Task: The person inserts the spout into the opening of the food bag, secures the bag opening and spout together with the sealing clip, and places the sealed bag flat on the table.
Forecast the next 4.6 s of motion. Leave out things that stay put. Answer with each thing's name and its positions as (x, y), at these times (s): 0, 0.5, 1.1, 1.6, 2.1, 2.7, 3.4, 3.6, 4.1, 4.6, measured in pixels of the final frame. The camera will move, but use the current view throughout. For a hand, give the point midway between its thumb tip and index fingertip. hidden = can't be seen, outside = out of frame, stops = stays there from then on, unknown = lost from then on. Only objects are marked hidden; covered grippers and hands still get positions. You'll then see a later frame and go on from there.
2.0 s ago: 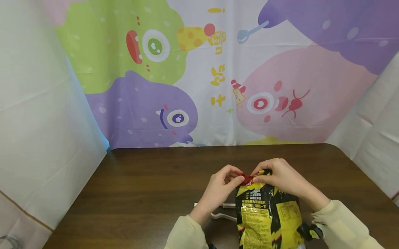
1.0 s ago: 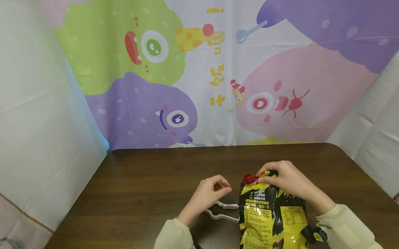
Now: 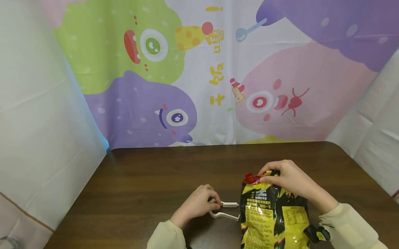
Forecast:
yellow and black snack bag: (274, 214) (274, 215) (274, 215) (274, 214) (274, 214) (271, 211) (269, 211) (266, 211) (262, 211) (258, 214)
white sealing clip: (219, 210) (218, 206) (215, 198) (214, 196) (213, 194) (214, 186) (226, 186) (228, 186) (232, 185) (236, 186)
red plastic spout: (250, 178) (250, 179) (250, 178) (250, 178) (249, 177) (248, 175) (246, 174) (243, 175) (240, 176) (235, 177)
left hand: (218, 202) (214, 200) (209, 193) (208, 196) (203, 195) (203, 186) (214, 186) (215, 187) (219, 185) (221, 184)
right hand: (253, 175) (253, 176) (253, 176) (254, 175) (253, 175) (251, 173) (249, 172) (247, 172) (243, 173) (240, 175)

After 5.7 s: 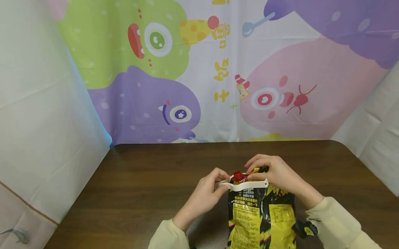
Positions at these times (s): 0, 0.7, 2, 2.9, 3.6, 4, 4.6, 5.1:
yellow and black snack bag: (261, 211) (262, 212) (261, 212) (257, 209) (250, 207) (249, 207) (250, 207) (246, 207)
white sealing clip: (243, 185) (242, 186) (242, 183) (237, 181) (235, 177) (234, 175) stops
red plastic spout: (238, 176) (238, 177) (239, 176) (234, 173) (228, 171) stops
left hand: (226, 179) (226, 179) (227, 178) (221, 181) (217, 182) (216, 181) (217, 181) (214, 179)
right hand: (243, 173) (243, 173) (243, 170) (240, 168) (240, 165) (240, 161) stops

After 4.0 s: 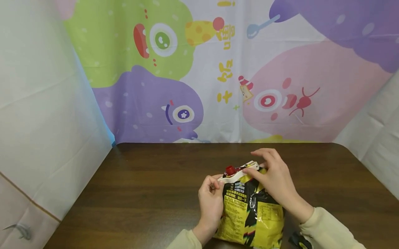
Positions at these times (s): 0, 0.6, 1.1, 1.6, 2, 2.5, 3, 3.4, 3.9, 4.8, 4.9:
yellow and black snack bag: (251, 207) (252, 208) (248, 207) (250, 207) (252, 207) (252, 207) (251, 205) (250, 205) (246, 202) (243, 200) (243, 200)
white sealing clip: (237, 176) (238, 175) (235, 174) (236, 175) (237, 176) (237, 176) (236, 175) (235, 174) (229, 172) (226, 170) (226, 170)
red plastic spout: (231, 171) (232, 170) (229, 170) (230, 170) (232, 171) (232, 172) (232, 170) (230, 169) (225, 167) (222, 166) (221, 166)
left hand: (219, 181) (220, 181) (217, 179) (218, 180) (221, 181) (220, 183) (219, 181) (218, 179) (213, 175) stops
right hand: (243, 161) (245, 161) (244, 160) (247, 161) (248, 161) (248, 162) (247, 160) (246, 161) (249, 163) (255, 171) (256, 173)

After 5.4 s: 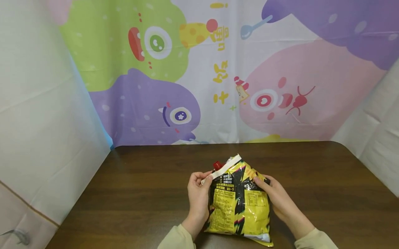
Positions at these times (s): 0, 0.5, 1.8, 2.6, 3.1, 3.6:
left hand: (207, 173) (211, 173) (211, 179) (210, 184) (209, 182) (208, 182)
right hand: (251, 173) (248, 172) (254, 171) (255, 187) (256, 186) (256, 184)

